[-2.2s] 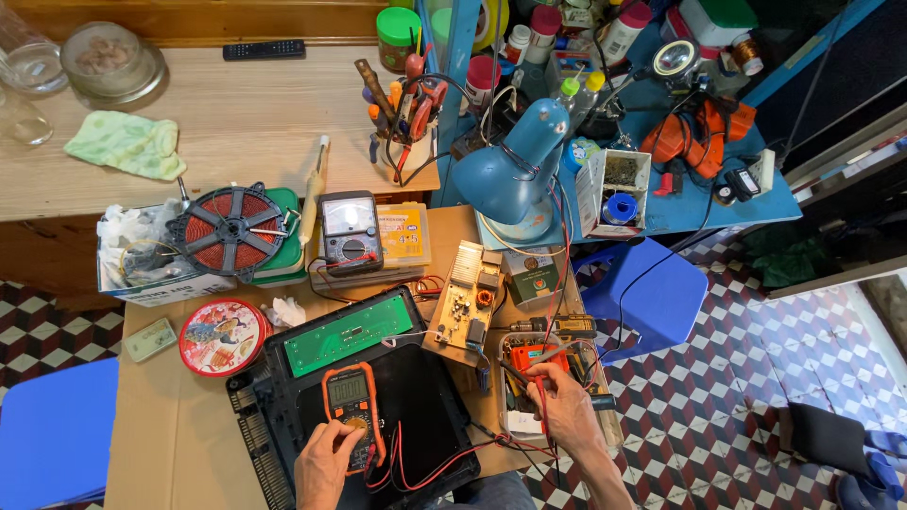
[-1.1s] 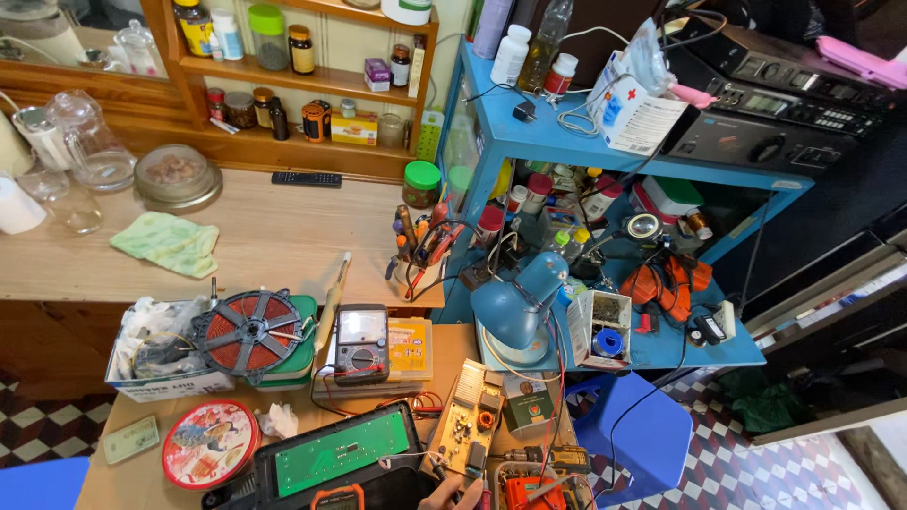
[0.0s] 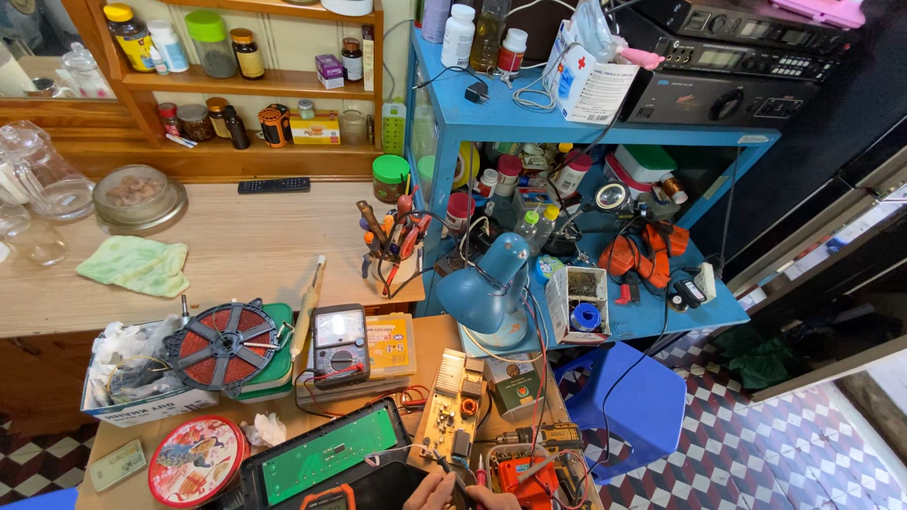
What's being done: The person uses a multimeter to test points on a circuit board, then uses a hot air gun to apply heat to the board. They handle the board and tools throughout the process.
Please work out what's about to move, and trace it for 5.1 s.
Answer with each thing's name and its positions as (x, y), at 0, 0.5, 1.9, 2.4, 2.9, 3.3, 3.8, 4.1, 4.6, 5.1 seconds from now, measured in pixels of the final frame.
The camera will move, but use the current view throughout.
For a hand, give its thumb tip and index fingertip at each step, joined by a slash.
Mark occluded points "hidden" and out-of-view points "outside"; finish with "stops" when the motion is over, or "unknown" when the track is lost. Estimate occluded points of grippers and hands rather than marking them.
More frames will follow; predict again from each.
red multimeter probe: hidden (454, 493) (414, 497) (419, 507) (414, 507) (421, 508) stops
black multimeter probe: (459, 480) (425, 483) (400, 494) (406, 506) (404, 509) outside outside outside stops
left hand: (455, 482)/(458, 454) (432, 474)/(463, 468) (420, 506)/(436, 500) (399, 494)/(415, 482) (390, 490)/(401, 475) (395, 494)/(405, 479) (383, 491)/(400, 484) (386, 490)/(403, 485) (390, 488)/(408, 482) (391, 488)/(411, 485)
right hand: (460, 493)/(450, 477) (435, 507)/(426, 485) outside/(455, 476) outside outside outside outside outside stops

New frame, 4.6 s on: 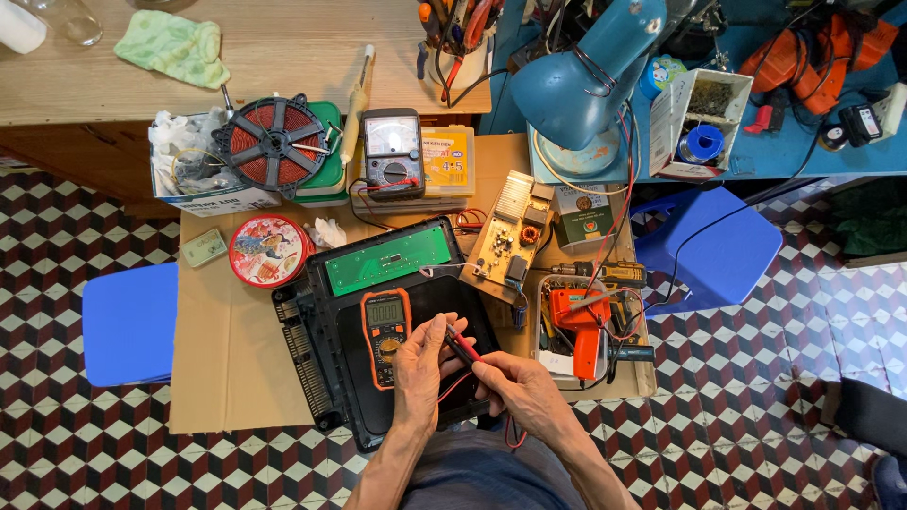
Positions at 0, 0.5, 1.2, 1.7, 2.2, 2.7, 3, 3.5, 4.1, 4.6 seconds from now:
red multimeter probe: (465, 347) (468, 348) (473, 348) (473, 314) (474, 321) (484, 334) (505, 341) (514, 334) (571, 298) (641, 280)
black multimeter probe: (456, 348) (459, 349) (462, 351) (460, 310) (454, 306) (477, 330) (500, 339) (511, 327) (496, 291) hidden
left hand: (435, 322)/(453, 317) (436, 323)/(456, 321) (439, 322)/(462, 325) (485, 321)/(495, 321) (470, 308)/(485, 309) (493, 345)/(499, 337) (513, 349)/(516, 343) (513, 333)/(526, 335) (493, 296)/(494, 284) (496, 140)/(494, 117)
right hand: (480, 366)/(468, 371) (482, 366)/(470, 373) (482, 370)/(471, 368) (488, 340)/(483, 335) (487, 342)/(483, 335) (498, 364)/(491, 350) (510, 369)/(504, 352) (559, 367)/(551, 356) (599, 304)/(606, 299) (684, 64)/(679, 58)

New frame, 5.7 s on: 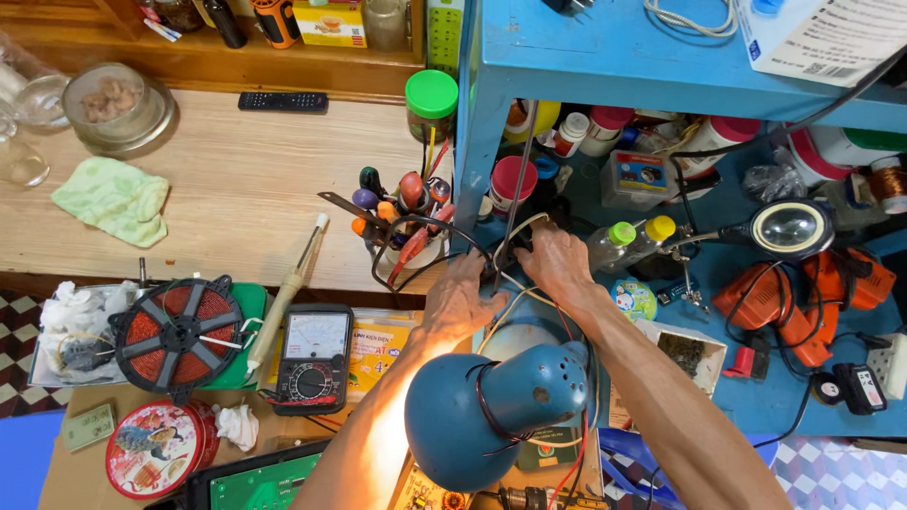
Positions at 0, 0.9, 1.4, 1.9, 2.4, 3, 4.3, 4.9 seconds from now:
black power adapter: hidden hidden hidden hidden (561, 217) (719, 421) (552, 475) (552, 475)
left hand: (507, 295)/(493, 252) (506, 300)/(489, 259) (506, 298)/(489, 256) (506, 298)/(491, 259) (505, 300)/(488, 256) (498, 308)/(483, 243) (389, 475)/(377, 428) (466, 311)/(454, 268)
right hand: (518, 253)/(535, 231) (524, 250)/(543, 236) (527, 251)/(545, 236) (529, 253)/(547, 240) (557, 218)/(578, 208) (689, 442)/(724, 418) (597, 447)/(598, 429) (526, 284)/(519, 264)

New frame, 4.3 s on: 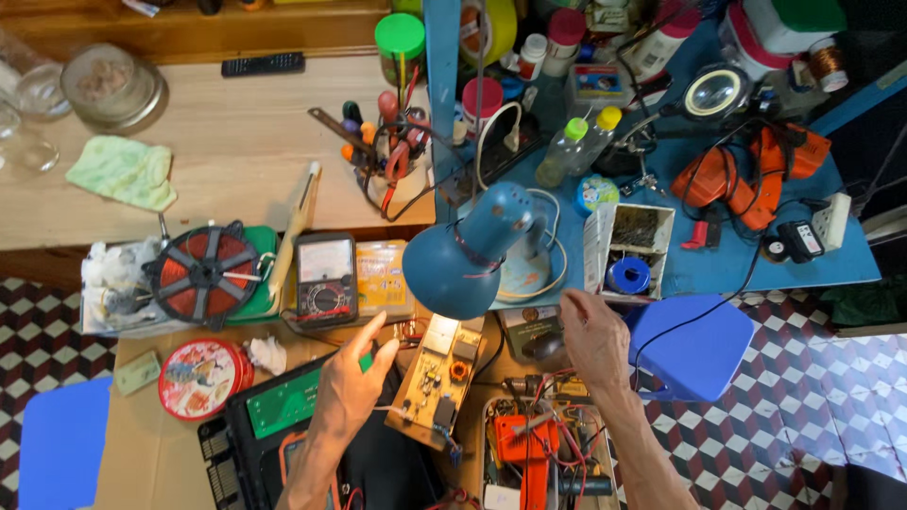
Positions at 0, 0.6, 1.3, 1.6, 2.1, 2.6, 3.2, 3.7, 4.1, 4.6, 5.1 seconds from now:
black power cord with plug: (456, 173) (456, 173) (470, 171) (474, 178) (468, 180) (473, 178) (469, 183) (497, 141) hidden hidden hidden
left hand: (390, 345)/(376, 315) (442, 223)/(426, 187) (470, 207)/(459, 170) (472, 204)/(458, 166) (471, 204)/(459, 169) (471, 204)/(458, 166) (473, 204)/(459, 170) (470, 209)/(459, 172) (467, 208)/(452, 171) (324, 401)/(328, 388) (377, 449)/(378, 439)
right hand: (563, 305)/(564, 294) (488, 184)/(481, 171) (463, 187)/(462, 177) (473, 190)/(481, 185) (466, 185)/(474, 179) (470, 184)/(481, 180) (470, 187)/(478, 183) (477, 152)/(484, 153) (546, 192)/(557, 164) (547, 444)/(560, 417) (421, 452)/(427, 441)

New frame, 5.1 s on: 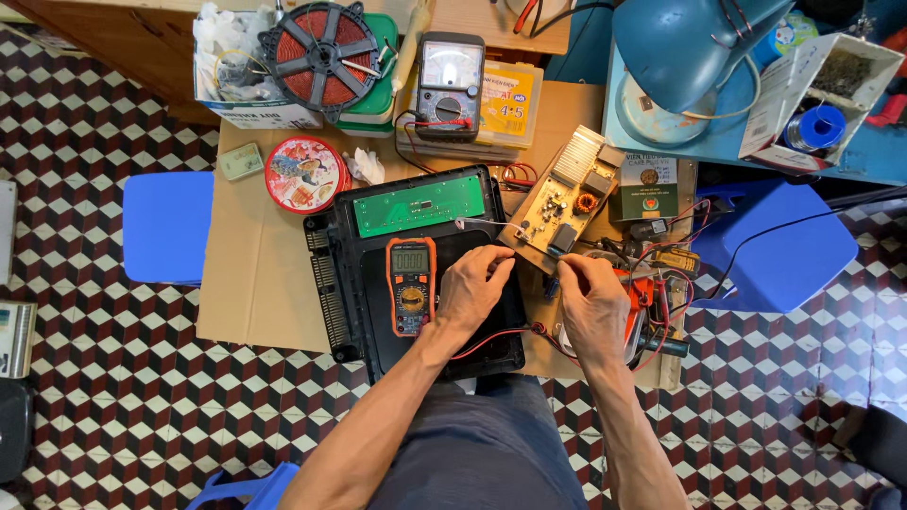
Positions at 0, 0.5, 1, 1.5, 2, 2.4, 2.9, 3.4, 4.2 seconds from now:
tan and green circuit board: (564, 198) (581, 197) stops
white ribbon cable: (488, 222) (536, 223) (542, 229) hidden hidden hidden (499, 238) stops
left hand: (508, 262)/(506, 253) (532, 239)/(534, 233) (540, 238)/(535, 235) (535, 234)/(535, 234) (534, 239)/(530, 238) (538, 232)/(540, 230) (485, 298)/(494, 280) (538, 271)/(533, 273) (585, 257)/(551, 238)
right hand: (563, 268)/(567, 261) (542, 261)/(528, 265) (550, 251)/(527, 253) (553, 246)/(538, 247) (554, 247)/(539, 246) (555, 247)/(539, 247) (546, 275)/(531, 280) (648, 354)/(612, 360) (625, 299)/(609, 310)

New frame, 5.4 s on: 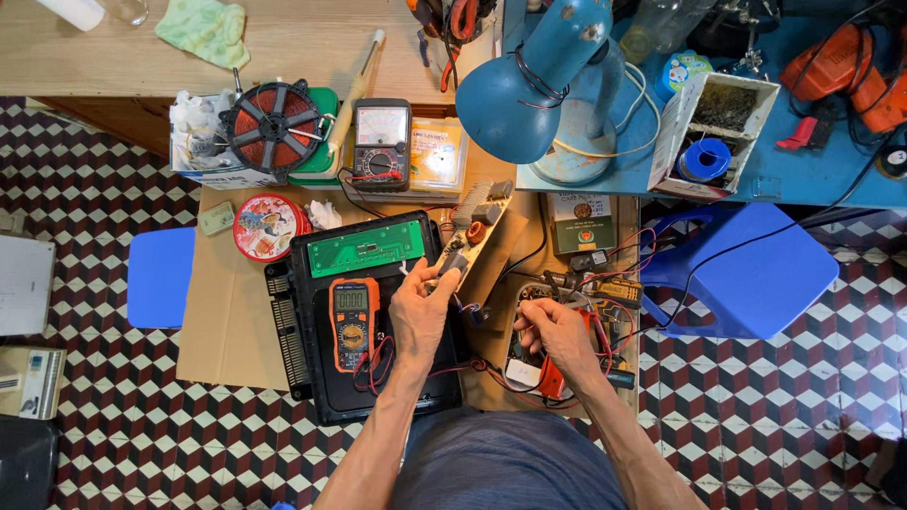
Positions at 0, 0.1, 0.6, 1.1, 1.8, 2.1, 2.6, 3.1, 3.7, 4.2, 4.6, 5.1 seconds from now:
left hand: (453, 274)/(444, 273) (446, 270)/(440, 268) (440, 277)/(458, 277) (450, 283)/(469, 279) (455, 290)/(469, 274) (455, 288)/(470, 273) (460, 287)/(469, 263) (461, 287)/(473, 266) (465, 294)/(474, 273) (448, 286)/(471, 273) (462, 276)/(475, 287) (468, 273)/(474, 278)
right hand: (528, 305)/(518, 318) (522, 302)/(513, 316) (494, 288)/(492, 280) (491, 294)/(499, 279) (502, 294)/(509, 277) (516, 294)/(524, 272) (518, 290)/(525, 269) (521, 291)/(528, 269) (517, 296)/(525, 276) (518, 296)/(520, 279) stops

